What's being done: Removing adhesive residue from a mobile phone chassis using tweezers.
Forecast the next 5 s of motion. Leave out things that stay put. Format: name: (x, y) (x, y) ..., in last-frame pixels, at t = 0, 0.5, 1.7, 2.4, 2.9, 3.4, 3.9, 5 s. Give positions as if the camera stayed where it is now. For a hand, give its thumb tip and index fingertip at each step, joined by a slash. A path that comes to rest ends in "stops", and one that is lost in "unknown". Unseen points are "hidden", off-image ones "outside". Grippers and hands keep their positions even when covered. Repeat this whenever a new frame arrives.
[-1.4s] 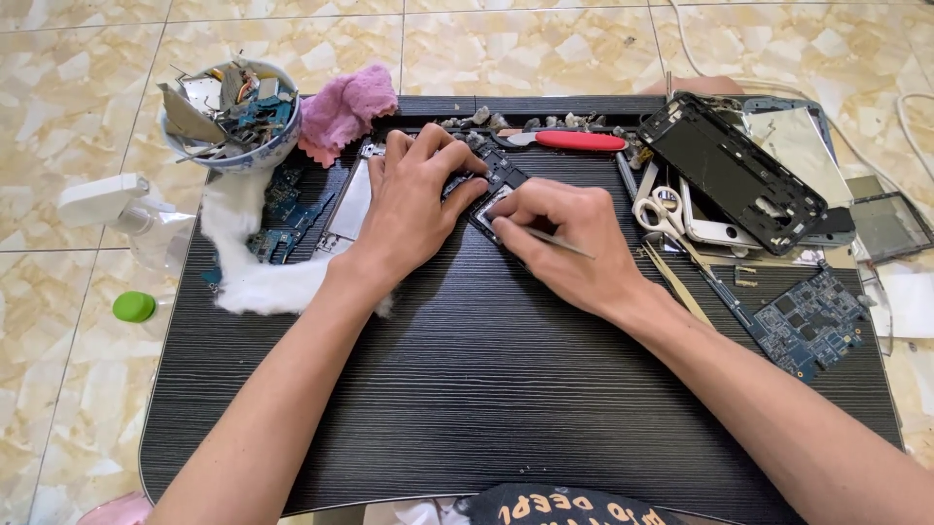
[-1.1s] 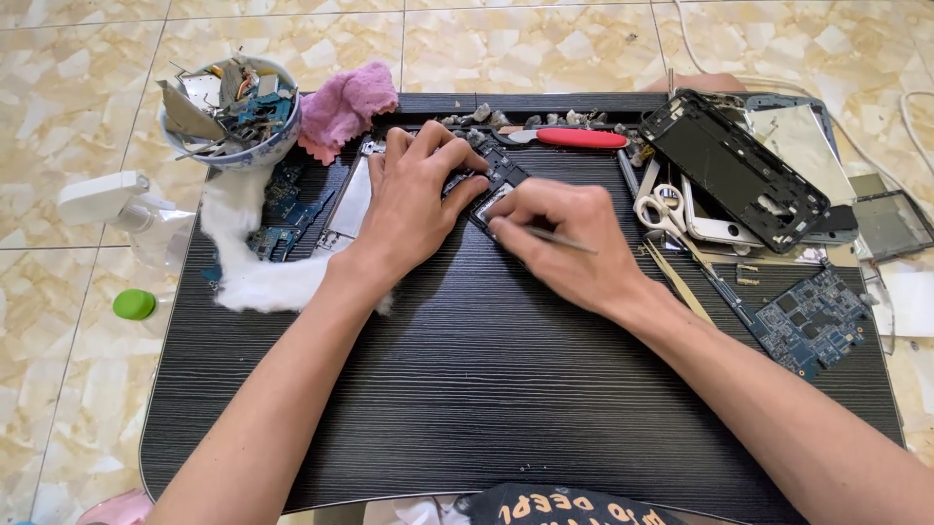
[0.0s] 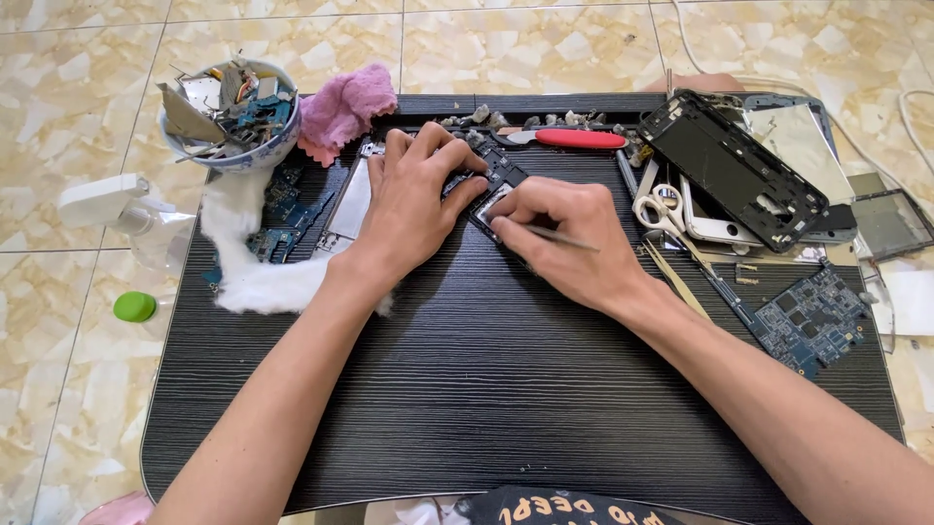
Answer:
right hand: (503, 219)/(519, 240) (510, 211)/(528, 231) (512, 213)/(526, 235) (510, 213)/(526, 234) (512, 201)/(520, 223) (506, 215)/(520, 236) (512, 204)/(524, 223) (507, 211)/(513, 227)

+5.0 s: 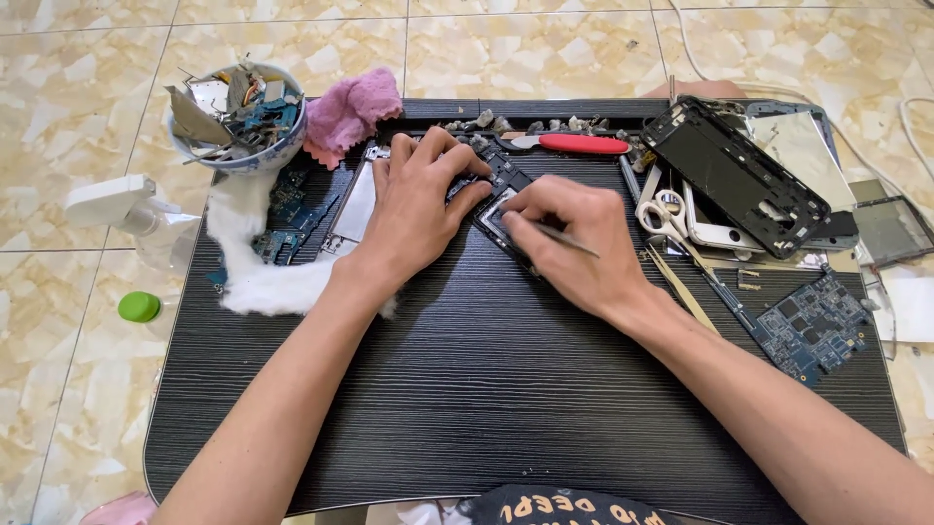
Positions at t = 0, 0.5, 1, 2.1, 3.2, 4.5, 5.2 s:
right hand: (510, 214)/(516, 230) (516, 206)/(529, 227) (520, 205)/(529, 228) (512, 206)/(516, 225) (513, 217)/(527, 237) (522, 204)/(538, 225) (522, 205)/(532, 223)

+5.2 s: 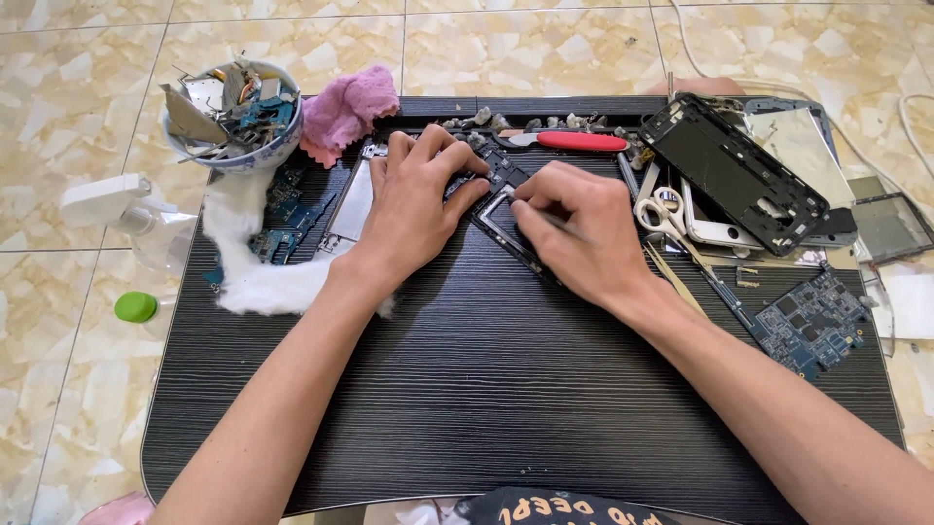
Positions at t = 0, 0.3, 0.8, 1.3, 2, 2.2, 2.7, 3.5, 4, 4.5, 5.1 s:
curved silver tweezers: (559, 223) (549, 232) (549, 233) (556, 226) (556, 227) (552, 231) (552, 230) (559, 223) (553, 225) (554, 224) (585, 215)
left hand: (486, 186)/(482, 176) (487, 185)/(481, 177) (487, 185)/(481, 176) (488, 187)/(481, 177) (487, 187)/(480, 177) (486, 186)/(483, 177) (487, 188)/(482, 177) (488, 187)/(481, 177) (485, 187)/(481, 177) (487, 186)/(480, 177) (471, 172)/(473, 159)
right hand: (520, 203)/(531, 221) (509, 211)/(521, 231) (510, 211)/(525, 233) (515, 209)/(523, 226) (514, 209)/(525, 230) (510, 214)/(525, 236) (512, 212)/(523, 233) (518, 205)/(528, 222) (516, 203)/(526, 224) (518, 204)/(523, 222) (542, 178)/(555, 189)

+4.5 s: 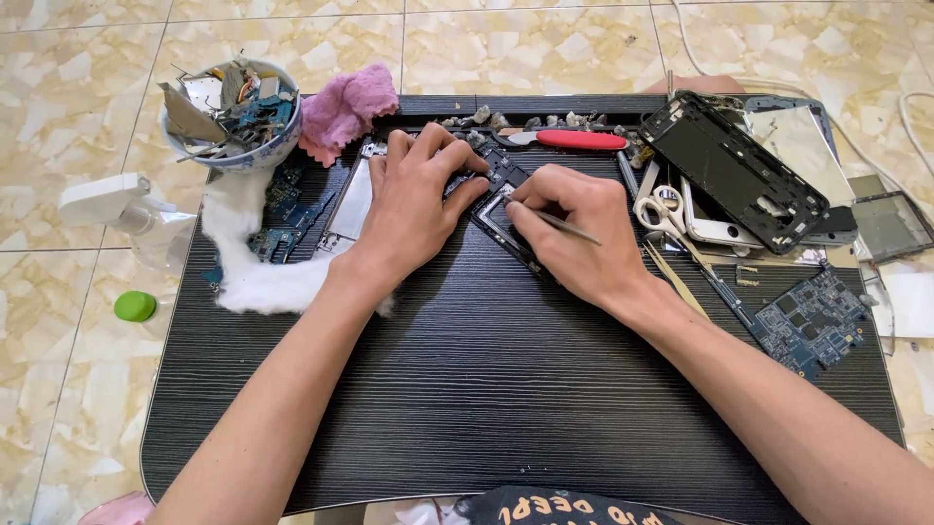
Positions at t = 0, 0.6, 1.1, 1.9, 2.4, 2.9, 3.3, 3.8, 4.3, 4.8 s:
black phone chassis frame with silver-rimmed opening: (504, 209) (510, 211) (520, 212) (516, 211) (517, 211) (514, 222) (509, 217) (503, 223) stops
curved silver tweezers: (555, 222) (585, 213) (568, 223) stops
left hand: (487, 184)/(481, 175) (472, 170)/(473, 157) (465, 177)/(469, 163) (455, 166)/(467, 156) (451, 171)/(464, 162) (460, 194)/(487, 169) (457, 185)/(470, 164) (447, 193)/(455, 185) (449, 195)/(457, 218) (444, 191)/(457, 182)
right hand: (518, 202)/(523, 220) (542, 176)/(556, 187) (518, 249)/(547, 197) (517, 240)/(553, 184) (512, 246)/(542, 175) (513, 259)/(532, 186) (515, 251)/(537, 188) (521, 257)/(539, 189) (518, 258)/(535, 183) (524, 264)/(534, 186)

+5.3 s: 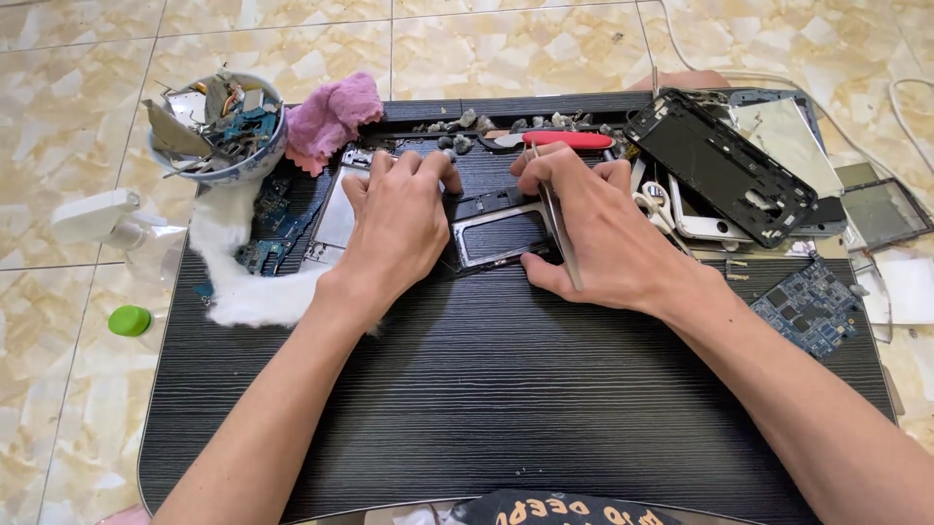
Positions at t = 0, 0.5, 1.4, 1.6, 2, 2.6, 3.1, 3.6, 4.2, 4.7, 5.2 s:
black phone chassis frame with silver-rimmed opening: (490, 233) (496, 233) (500, 177) (502, 177) (502, 166) (513, 181) (504, 242) (495, 255) (493, 281) (493, 281) (505, 279)
curved silver tweezers: (558, 219) (561, 217) (600, 194) (605, 195) (602, 200) (621, 182) (586, 220) (579, 242) (598, 229) (576, 208) (583, 188)
left hand: (434, 190)/(451, 188) (434, 191)/(456, 190) (441, 152)/(468, 133) (439, 151)/(432, 93) (435, 156)/(425, 126) (434, 171)/(444, 124) (421, 169)/(435, 179) (433, 174)/(436, 172) (458, 175)/(458, 154) (494, 195)/(491, 167) (541, 278)/(521, 238)
right hand: (530, 263)/(530, 187) (528, 267)/(532, 185) (567, 183)/(588, 158) (563, 184)/(589, 158) (570, 179)/(585, 160) (578, 176)/(608, 141) (551, 208)/(570, 177) (543, 220)/(551, 206) (558, 198)/(574, 191) (555, 187)/(554, 191) (552, 201)/(551, 164)

